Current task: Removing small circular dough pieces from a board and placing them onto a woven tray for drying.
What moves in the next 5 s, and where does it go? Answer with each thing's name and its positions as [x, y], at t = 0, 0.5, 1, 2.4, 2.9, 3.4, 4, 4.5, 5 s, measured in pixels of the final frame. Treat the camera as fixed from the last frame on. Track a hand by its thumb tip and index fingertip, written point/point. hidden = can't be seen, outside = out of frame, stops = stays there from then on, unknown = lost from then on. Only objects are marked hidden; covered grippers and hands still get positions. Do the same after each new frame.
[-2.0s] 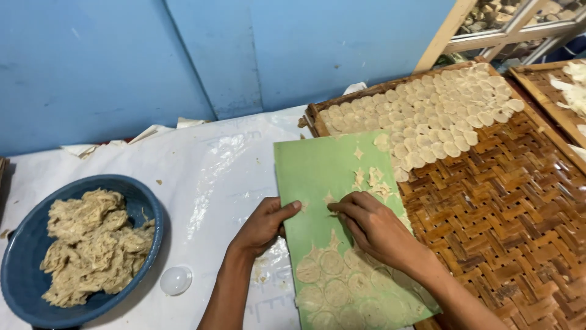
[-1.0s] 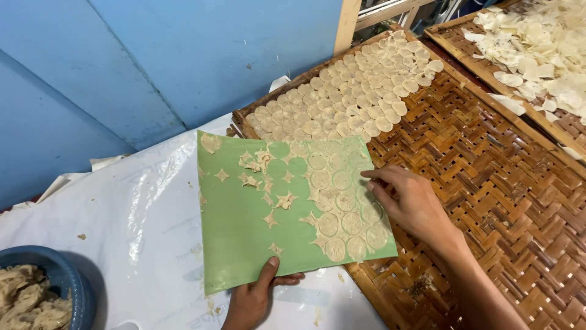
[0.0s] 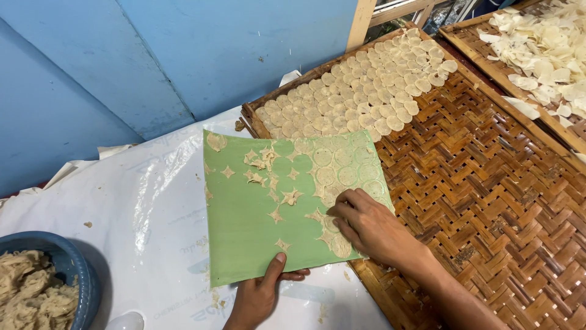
round dough piece: [333, 223] [335, 222] [334, 222] [337, 218] [406, 143] [435, 88] [431, 93] hidden hidden
left hand: [281, 259]/[291, 252] [281, 259]/[291, 252] [282, 260]/[293, 255] [283, 260]/[293, 255] [285, 256]/[293, 250] [286, 253]/[286, 236] [284, 253]/[291, 241] [282, 259]/[294, 252] [283, 258]/[295, 253]
right hand: [336, 221]/[334, 215] [347, 224]/[332, 211] [343, 215]/[336, 210] [341, 216]/[339, 211] [411, 140]/[410, 135] [432, 88]/[437, 85] [425, 97]/[438, 88] [352, 245]/[341, 229] [348, 258]/[349, 246]

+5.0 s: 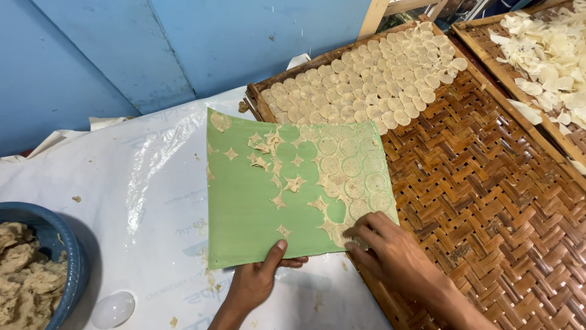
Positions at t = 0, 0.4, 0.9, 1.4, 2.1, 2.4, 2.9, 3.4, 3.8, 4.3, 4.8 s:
round dough piece: [341, 236] [342, 235] [342, 234] [350, 235] [354, 236] [355, 235] [362, 237] [363, 237] [401, 184] [444, 96] [453, 87]
left hand: [282, 244]/[294, 240] [283, 243]/[295, 239] [283, 244]/[295, 239] [283, 243]/[295, 238] [283, 243]/[295, 237] [283, 243]/[295, 239] [284, 243]/[296, 238] [285, 242]/[298, 239] [285, 241]/[297, 240] [284, 241]/[281, 219] [282, 242]/[288, 226]
right hand: [349, 248]/[350, 236] [348, 239]/[348, 232] [350, 241]/[344, 233] [352, 243]/[353, 238] [344, 244]/[350, 235] [349, 241]/[348, 226] [360, 242]/[360, 235] [370, 240]/[364, 230] [408, 186]/[406, 181] [448, 96]/[447, 94] [452, 84]/[462, 75]

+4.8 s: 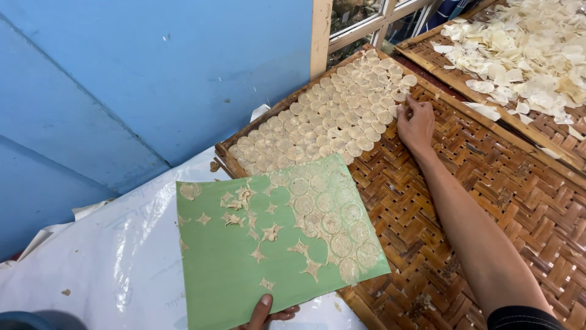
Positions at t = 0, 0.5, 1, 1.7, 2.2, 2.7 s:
round dough piece: [401, 108] [385, 120] stops
left hand: [267, 299]/[273, 279] [264, 299]/[268, 281] [263, 301]/[272, 291] [262, 304]/[273, 292] stops
right hand: [400, 106]/[407, 95] [348, 211]/[347, 203] [344, 253]/[344, 239] [336, 253]/[346, 234] [339, 251]/[338, 242] [336, 255]/[336, 246]

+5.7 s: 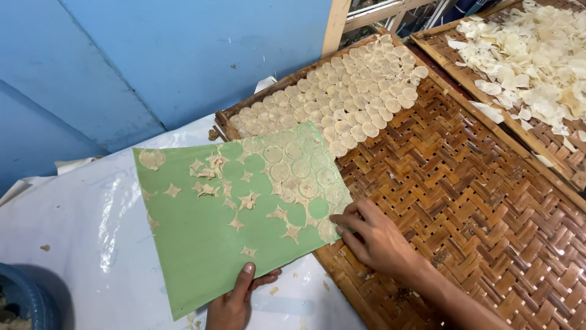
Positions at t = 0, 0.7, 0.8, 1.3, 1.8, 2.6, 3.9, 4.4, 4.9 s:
green plastic sheet: hidden [249, 212] [249, 212] [249, 212] [249, 213] [249, 214] hidden [317, 153] [324, 151]
round dough piece: [328, 230] [327, 234] [326, 234] [327, 235] [328, 235] [330, 239] [420, 103] [436, 84] [436, 87]
round dough piece: hidden [336, 197] [335, 197] [335, 197] [335, 198] [336, 198] hidden [395, 169] [398, 168]
right hand: [346, 229]/[339, 218] [335, 235]/[324, 221] [335, 236]/[324, 224] [335, 238]/[320, 227] [337, 239]/[321, 229] [335, 238]/[325, 228] [425, 100]/[424, 96] [439, 80]/[437, 79] [438, 80]/[434, 87]

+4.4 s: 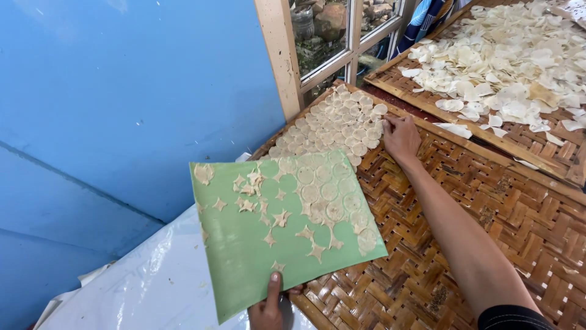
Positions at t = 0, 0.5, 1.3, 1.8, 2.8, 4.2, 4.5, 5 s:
round dough piece: [367, 241] [371, 237] [361, 237] [363, 239] [365, 241] [386, 119] [389, 118] hidden
right hand: [385, 121]/[385, 119] [385, 120]/[384, 126] [366, 232]/[371, 225] [373, 243]/[371, 226] [368, 241]/[369, 237] [386, 117]/[389, 118] [388, 120]/[392, 113] [373, 150]/[373, 147]

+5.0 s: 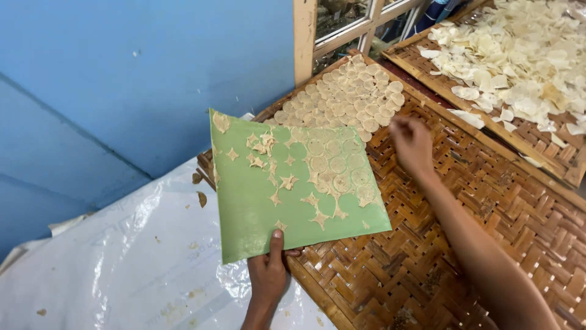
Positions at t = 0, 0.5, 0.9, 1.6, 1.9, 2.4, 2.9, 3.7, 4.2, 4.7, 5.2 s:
round dough piece: [365, 193] [364, 195] [363, 197] [366, 197] [367, 198] [367, 198] [365, 198] [357, 206] [358, 207] [370, 207] [395, 152]
right hand: [391, 127]/[391, 124] [377, 216]/[368, 210] [376, 213]/[380, 206] [379, 204]/[376, 195] [374, 200]/[378, 188] [371, 197]/[372, 191] [371, 196]/[370, 190] [365, 204]/[361, 200] [371, 208]/[363, 207] [377, 209]/[375, 204] [403, 149]/[403, 146]

